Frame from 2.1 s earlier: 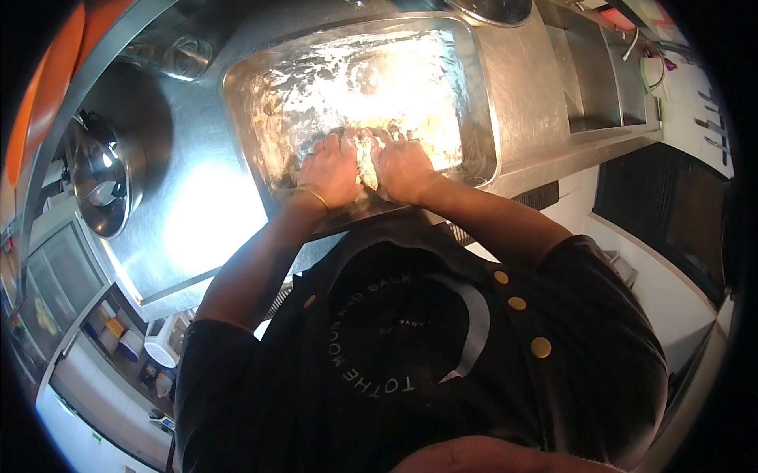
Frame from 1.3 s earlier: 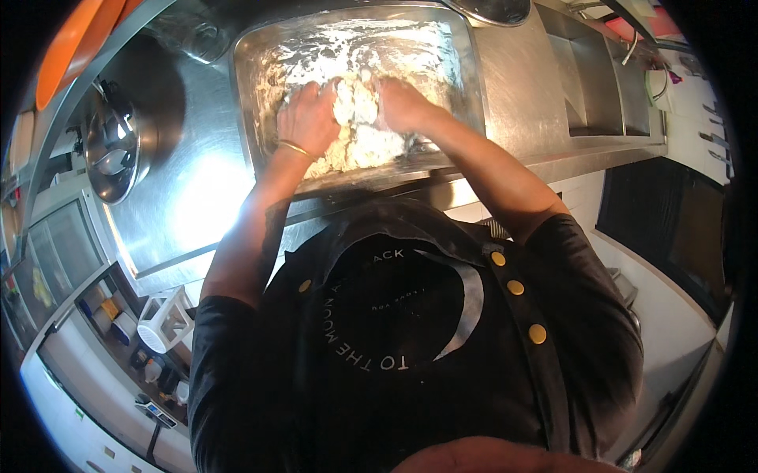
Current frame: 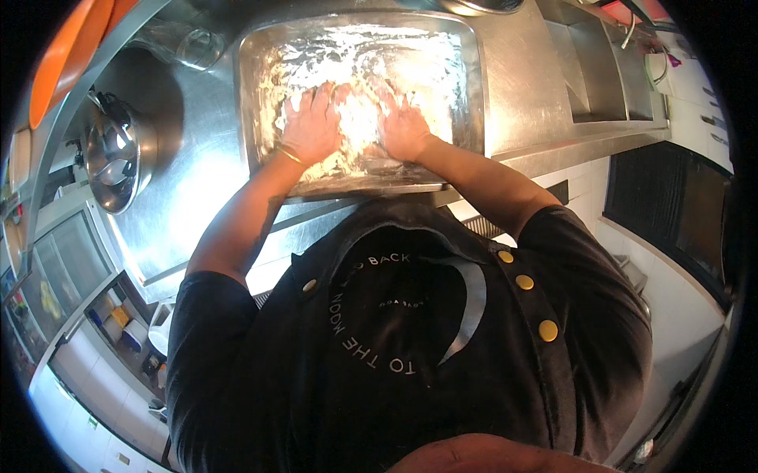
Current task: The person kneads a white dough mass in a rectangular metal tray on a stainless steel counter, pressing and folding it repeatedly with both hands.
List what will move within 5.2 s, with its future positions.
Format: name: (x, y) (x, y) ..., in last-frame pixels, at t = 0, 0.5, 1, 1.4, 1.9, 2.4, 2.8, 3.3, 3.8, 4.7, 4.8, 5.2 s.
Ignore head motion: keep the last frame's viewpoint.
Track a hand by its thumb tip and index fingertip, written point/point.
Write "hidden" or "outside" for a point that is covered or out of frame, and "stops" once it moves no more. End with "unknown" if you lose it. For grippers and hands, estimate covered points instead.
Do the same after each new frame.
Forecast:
white dough mass: (358, 128) (349, 83) (338, 110) (337, 95) (337, 65) (326, 113) (327, 113) (327, 103) (347, 103) (335, 124) (334, 124) (345, 122)
rectangular metal tray: (361, 102) (356, 103) (351, 102) (351, 102) (346, 87) (347, 97) (356, 92) (352, 92) (363, 96) (361, 105) stops
left hand: (336, 134)/(344, 84) (330, 78)/(318, 62) (301, 160)/(301, 89) (307, 176)/(317, 104) (323, 87)/(304, 65) (299, 98)/(316, 100) (313, 109)/(302, 89) (360, 124)/(319, 81) (336, 115)/(312, 97) (313, 110)/(303, 90) (314, 110)/(302, 86) (328, 116)/(316, 92)
right hand: (370, 147)/(379, 110) (355, 82)/(368, 65) (419, 134)/(431, 108) (400, 123)/(398, 111) (358, 78)/(366, 58) (354, 134)/(348, 80) (335, 130)/(326, 92) (326, 82)/(334, 72) (339, 56)/(353, 48) (338, 154)/(336, 118) (341, 159)/(337, 126) (346, 142)/(355, 112)

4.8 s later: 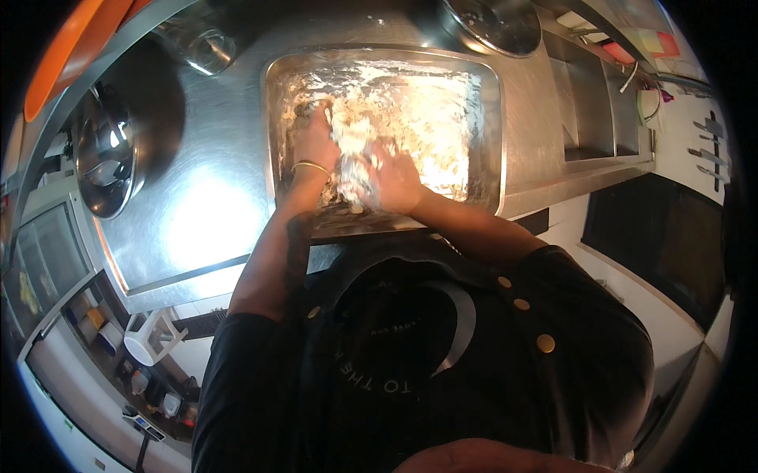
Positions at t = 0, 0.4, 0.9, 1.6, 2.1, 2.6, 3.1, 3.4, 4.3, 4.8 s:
white dough mass: (353, 154) (364, 153) (359, 150) (366, 147) (356, 135) (346, 132) (346, 130) (343, 131) (364, 122) (370, 128)
rectangular metal tray: (384, 138) (383, 139) (388, 139) (389, 142) (380, 132) (364, 120) (373, 119) (372, 116) (375, 118) (380, 120)
left hand: (331, 134)/(321, 107) (345, 143)/(335, 116) (352, 137)/(326, 120) (333, 145)/(290, 119) (325, 144)/(282, 149) (307, 126)/(268, 114) (311, 106)/(312, 79) (324, 102)/(323, 88) (347, 103)/(335, 102) (349, 127)/(326, 114)
right hand: (357, 191)/(356, 156) (363, 173)/(373, 142) (360, 132)/(367, 121) (416, 91)/(428, 75) (334, 121)/(323, 82) (289, 112)/(291, 91) (376, 177)/(355, 132) (360, 166)/(341, 122) (365, 118)/(361, 103) (376, 116)/(365, 80)

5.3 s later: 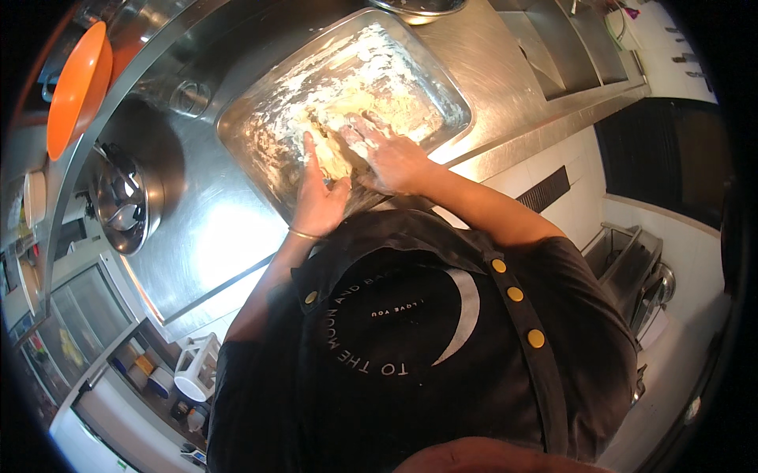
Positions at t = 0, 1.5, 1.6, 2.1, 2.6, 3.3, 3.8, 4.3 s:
white dough mass: (333, 151) (327, 106) (328, 107) (334, 123) (338, 129) (347, 129) (353, 121) (351, 118)
rectangular metal tray: (343, 121) (334, 109) (336, 109) (338, 123) (341, 129) (338, 119) stops
left hand: (344, 177)/(306, 137) (321, 96)/(304, 94) (321, 94)/(304, 93) (302, 132)/(311, 124) (306, 135)/(305, 123) (331, 133)/(316, 103) (348, 143)/(319, 96) (341, 112)/(287, 99)
right hand: (361, 179)/(348, 133) (334, 112)/(343, 95) (336, 123)/(343, 105) (370, 143)/(368, 114) (369, 104)/(371, 99) (355, 104)/(359, 100) (368, 64)/(372, 43) (356, 69)/(360, 53)

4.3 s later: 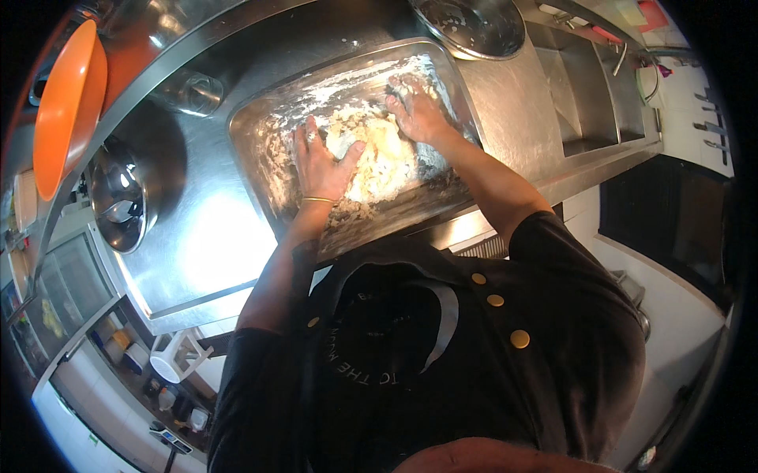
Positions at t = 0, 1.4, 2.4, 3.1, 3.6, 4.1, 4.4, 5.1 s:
white dough mass: (372, 151) (366, 179) (362, 179) (346, 137) (369, 162) (366, 172) (367, 175) (358, 155)
left hand: (364, 146)/(308, 118) (358, 189)/(339, 158) (330, 206)/(361, 166) (338, 154)/(329, 125) (356, 173)/(352, 169) (356, 200)/(341, 133) (369, 201)/(368, 145) (349, 121)/(334, 132)
right hand: (387, 99)/(393, 79) (385, 197)/(351, 184) (407, 188)/(387, 165) (351, 159)/(350, 134) (390, 183)/(390, 138) (391, 186)/(385, 166) (388, 195)/(382, 182) (354, 176)/(363, 139)

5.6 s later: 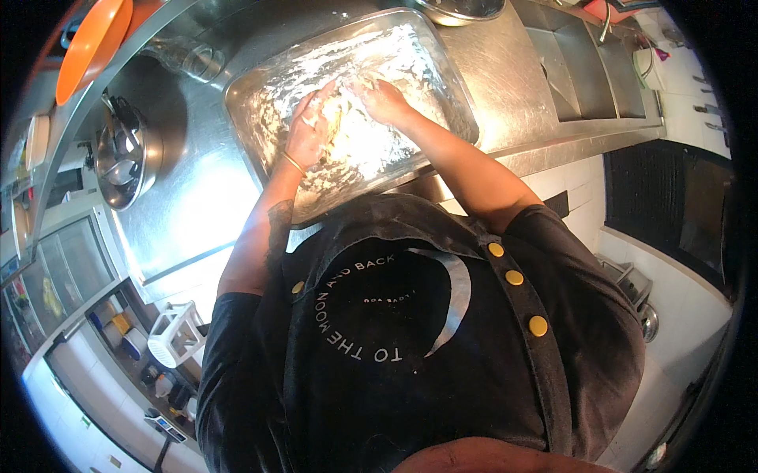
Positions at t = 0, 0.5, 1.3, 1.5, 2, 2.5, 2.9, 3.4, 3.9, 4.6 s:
white dough mass: (352, 122) (352, 129) (344, 111) (339, 104) (349, 116) (354, 118) (369, 110) (358, 108) (356, 102) (343, 111)
left hand: (322, 114)/(330, 86) (344, 159)/(337, 104) (332, 85)/(318, 89) (323, 89)/(311, 86) (325, 117)/(320, 74) (331, 116)/(320, 75) (353, 115)/(343, 78) (349, 96)/(335, 72) (337, 97)/(328, 74) (323, 106)/(320, 75)
right hand: (345, 85)/(351, 91) (373, 129)/(361, 117) (351, 115)/(353, 81) (331, 88)/(349, 74) (348, 102)/(347, 60) (426, 154)/(429, 132) (386, 166)/(378, 148) (326, 186)/(309, 156) (330, 167)/(320, 163) (335, 104)/(328, 87)

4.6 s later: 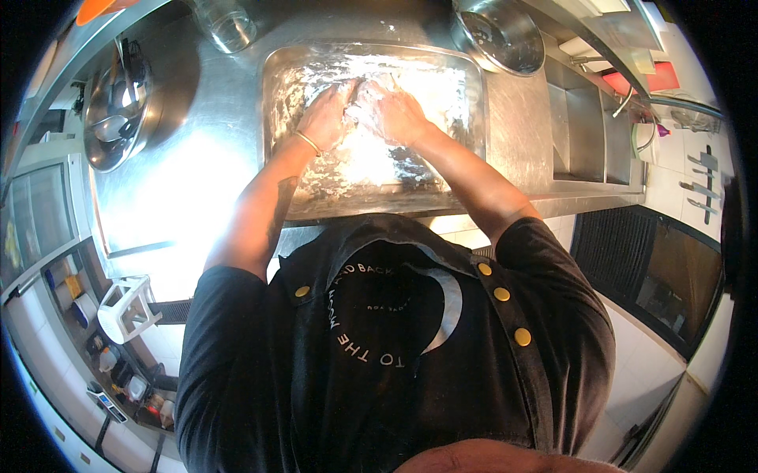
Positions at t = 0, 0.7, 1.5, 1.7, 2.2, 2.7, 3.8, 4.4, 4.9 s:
white dough mass: (367, 124) (382, 133) (377, 114) (375, 111) (375, 117) (369, 125) (366, 162) (366, 154) (363, 156)
left hand: (348, 114)/(355, 82) (358, 133)/(367, 88) (374, 91)/(360, 89) (373, 79)/(356, 85) (357, 107)/(352, 90) (343, 129)/(347, 97) (366, 175)/(354, 147) (369, 135)/(350, 118) (363, 179)/(359, 121)
right hand: (363, 115)/(360, 96) (418, 156)/(417, 111) (377, 128)/(379, 102) (367, 116)/(381, 104) (377, 92)/(400, 78) (401, 110)/(415, 76) (373, 178)/(369, 147) (361, 163)/(364, 127) (368, 182)/(367, 135)

